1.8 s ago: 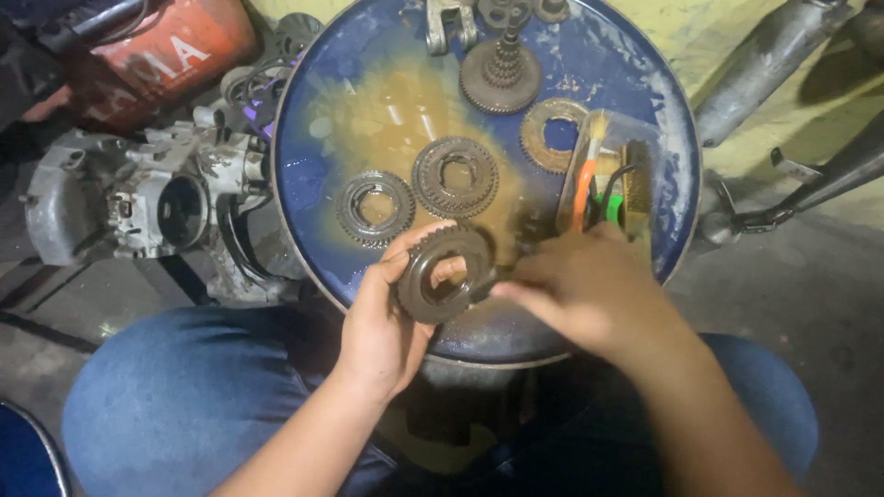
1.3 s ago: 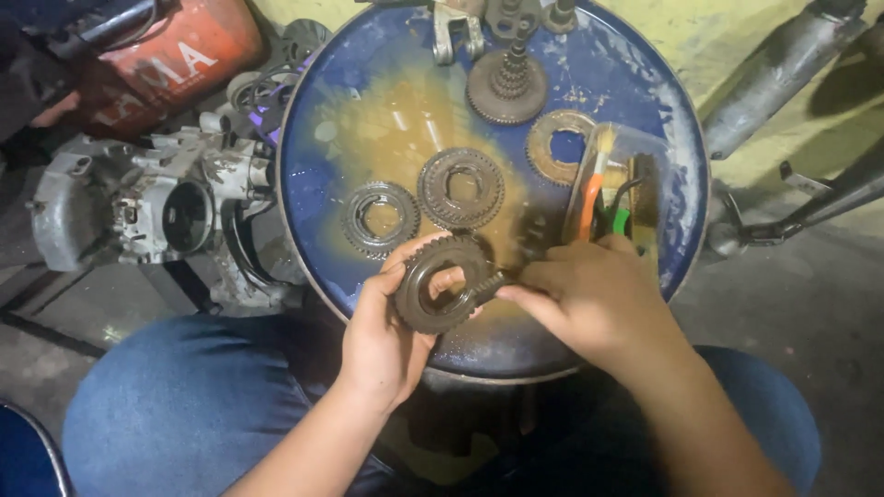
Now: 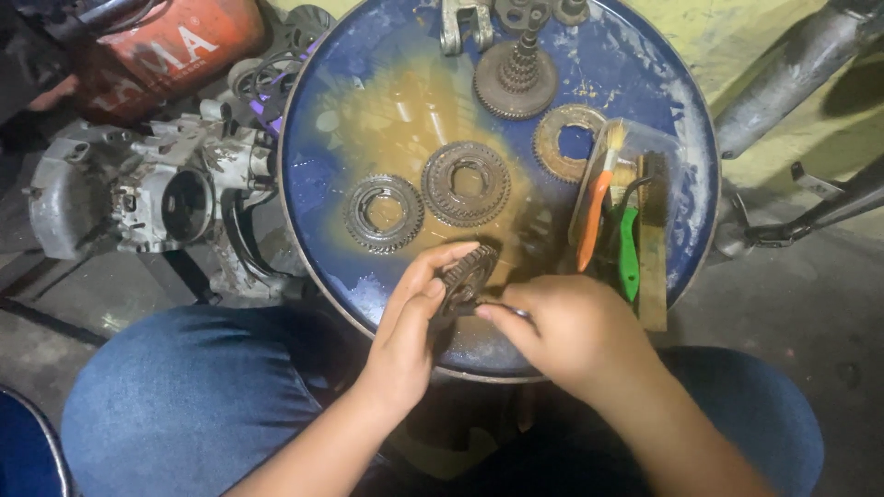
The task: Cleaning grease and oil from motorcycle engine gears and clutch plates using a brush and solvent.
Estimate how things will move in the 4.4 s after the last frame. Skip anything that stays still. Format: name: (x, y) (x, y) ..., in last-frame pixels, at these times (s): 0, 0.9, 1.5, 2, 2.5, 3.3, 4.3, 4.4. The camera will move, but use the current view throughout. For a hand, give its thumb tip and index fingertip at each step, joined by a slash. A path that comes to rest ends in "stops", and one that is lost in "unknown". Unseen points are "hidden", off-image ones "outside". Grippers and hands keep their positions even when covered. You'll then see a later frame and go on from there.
dark steel ring gear: (463, 282) (464, 275) (460, 282) (448, 281) (450, 294) (508, 266) (497, 266) (498, 267)
small black wire brush: (503, 306) (495, 293) (508, 272) (466, 335) (472, 338) (578, 238) (548, 234) (524, 249)
left hand: (439, 283)/(475, 249) (446, 284)/(473, 243) (434, 275)/(464, 237) (405, 255)/(444, 262) (414, 268)/(450, 271) (460, 283)/(477, 274) stops
right hand: (486, 314)/(502, 322) (496, 298)/(524, 312) (508, 284)/(537, 297) (461, 354)/(453, 300) (466, 359)/(459, 320) (551, 242)/(598, 276) (544, 251)/(543, 248) (529, 268)/(523, 267)

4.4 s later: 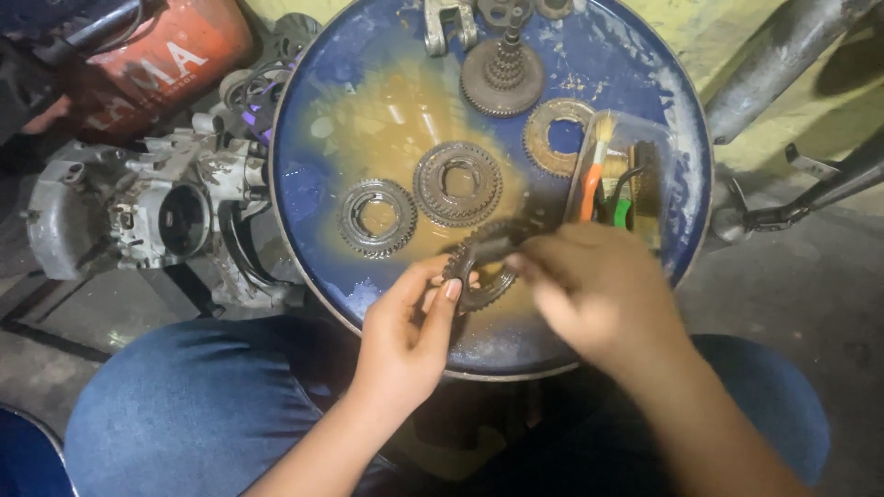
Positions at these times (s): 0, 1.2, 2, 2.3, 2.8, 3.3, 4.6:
dark steel ring gear: (488, 266) (493, 273) (488, 274) (481, 273) (484, 277) (486, 278) (451, 254)
small black wire brush: (514, 247) (531, 247) (543, 246) (551, 239) (509, 260) (512, 258) (525, 240)
left hand: (454, 287)/(469, 272) (457, 293)/(472, 271) (452, 293)/(471, 279) (446, 287)/(466, 275) (450, 292)/(465, 268) (453, 292)/(471, 277) (404, 260)/(420, 235)
right hand: (519, 265)/(514, 265) (530, 266)/(534, 272) (541, 257)/(542, 261) (552, 251)/(550, 254) (503, 274)/(512, 284) (512, 278)/(522, 282) (528, 250)/(539, 263)

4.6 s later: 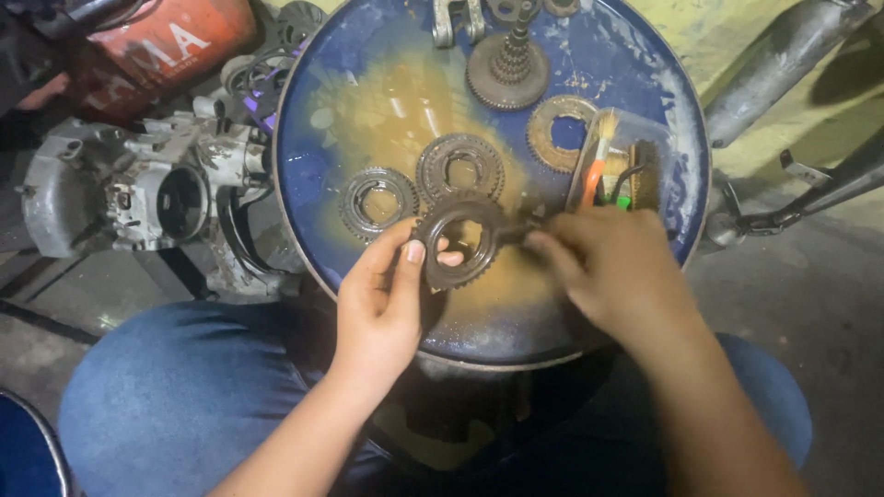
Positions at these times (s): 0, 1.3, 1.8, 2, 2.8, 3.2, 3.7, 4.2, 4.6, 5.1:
dark steel ring gear: (459, 240) (469, 251) (468, 251) (470, 254) (483, 264) (482, 271) (491, 278) stops
small black wire brush: (530, 231) (508, 268) (524, 257) (483, 289) (486, 268) (482, 274) (521, 242) (517, 251) (518, 247) (501, 260)
left hand: (412, 245)/(428, 220) (426, 256)/(442, 235) (424, 252)/(440, 232) (427, 253)/(445, 239) (457, 270)/(469, 255) (458, 267)/(472, 255) (463, 269)/(479, 258) stops
right hand: (534, 241)/(544, 255) (499, 268)/(515, 281) (531, 260)/(554, 279) (486, 297)/(518, 309) (480, 275)/(511, 285) (476, 278)/(521, 295) (518, 263)/(512, 251) (514, 278)/(522, 268) (507, 277)/(525, 268) (495, 289)/(515, 280)

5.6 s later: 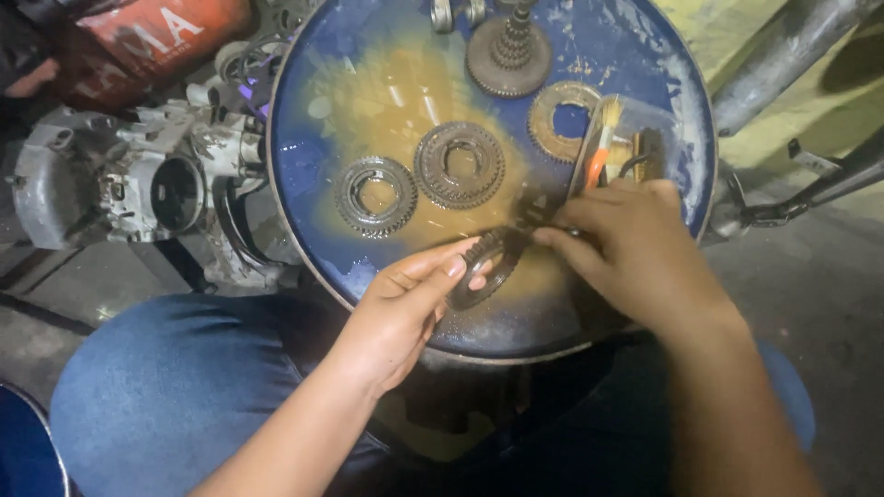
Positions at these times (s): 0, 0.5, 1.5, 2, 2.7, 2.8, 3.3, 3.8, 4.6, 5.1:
dark steel ring gear: (486, 268) (486, 268) (445, 265) (459, 279) (457, 295) (461, 293) (463, 293) (464, 299) (445, 275) (412, 255)
small black wire brush: (541, 225) (537, 227) (524, 243) (529, 238) (467, 275) (500, 253) (490, 263) (471, 281) (508, 242) (480, 250)
left hand: (461, 264)/(483, 239) (457, 259)/(479, 241) (392, 228)/(434, 226) (403, 236)/(477, 215) (436, 253)/(490, 244) (438, 257)/(488, 237) (448, 257)/(497, 239) (447, 262)/(499, 246) (410, 239)/(468, 217) (355, 229)/(414, 191)
right hand: (538, 240)/(558, 245) (527, 248)/(547, 250) (496, 258)/(493, 241) (519, 254)/(534, 226) (463, 285)/(481, 297) (511, 286)/(503, 275) (485, 277)/(508, 280) (469, 297)/(503, 307) (500, 243)/(545, 282) (485, 258)/(502, 289)

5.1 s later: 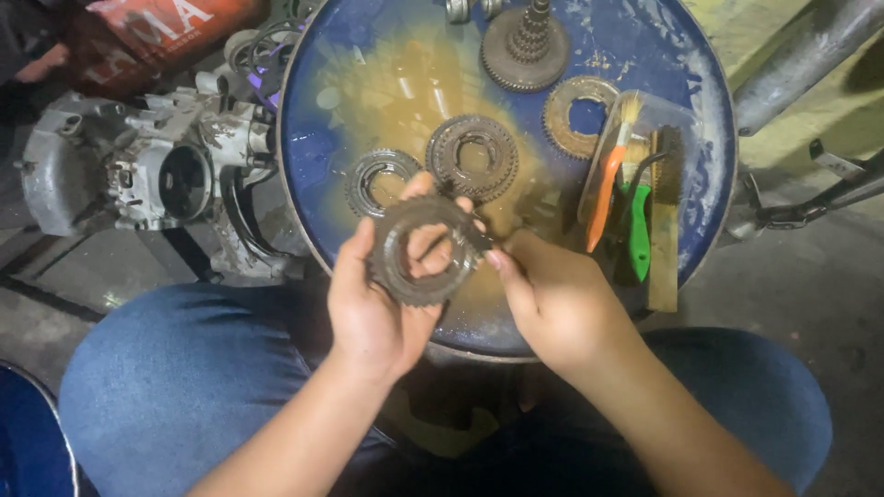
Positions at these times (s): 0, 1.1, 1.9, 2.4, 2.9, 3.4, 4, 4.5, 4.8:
dark steel ring gear: (425, 250) (430, 262) (446, 273) (456, 281) (466, 283) (471, 282) (484, 232) (459, 204) (441, 193)
small black wire brush: (495, 247) (494, 250) (508, 248) (520, 245) (523, 249) (514, 248) (546, 210) (540, 204) (516, 226)
left hand: (368, 223)/(429, 184) (378, 238)/(440, 196) (419, 236)/(477, 209) (426, 242)/(485, 219) (442, 247)/(499, 226) (444, 246)/(503, 222) (445, 190)/(508, 165) (407, 163)/(476, 137) (353, 154)/(455, 121)
right hand: (500, 256)/(516, 287) (496, 261)/(509, 281) (510, 266)/(540, 273) (523, 265)/(544, 273) (526, 266)/(522, 247) (516, 265)/(507, 255) (552, 224)/(577, 255) (544, 224)/(542, 216) (521, 248)/(514, 226)

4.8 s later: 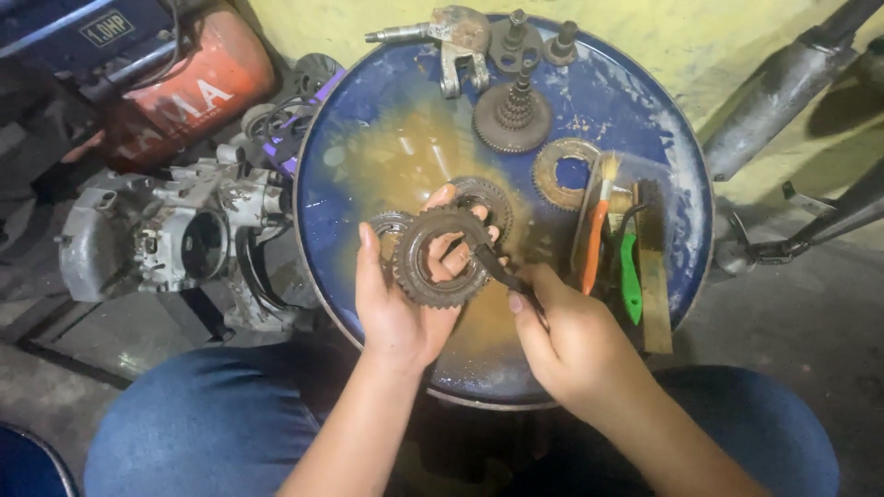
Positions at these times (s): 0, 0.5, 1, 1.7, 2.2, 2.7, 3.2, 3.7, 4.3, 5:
dark steel ring gear: (443, 257) (458, 267) (464, 271) (490, 294) (488, 293) (486, 295) (483, 291) (465, 280) (473, 283) (452, 274)
small black wire brush: (512, 282) (535, 269) (543, 268) (544, 284) (561, 272) (547, 278) (540, 274) (542, 273) (538, 268) (524, 271)
left hand: (365, 228)/(453, 193) (370, 234)/(474, 203) (375, 239)/(484, 212) (463, 249)/(527, 243) (456, 250)/(514, 237) (455, 251)/(516, 239) (450, 249)/(510, 235) (421, 245)/(482, 220) (426, 251)/(489, 224) (402, 252)/(452, 219)
right hand: (518, 302)/(511, 280) (547, 288)/(531, 287) (563, 291)/(552, 277) (554, 303)/(555, 313) (578, 283)/(571, 286) (555, 292)/(548, 289) (550, 288)/(540, 290) (558, 287)/(551, 300) (551, 281)/(551, 309) (536, 287)/(550, 315)

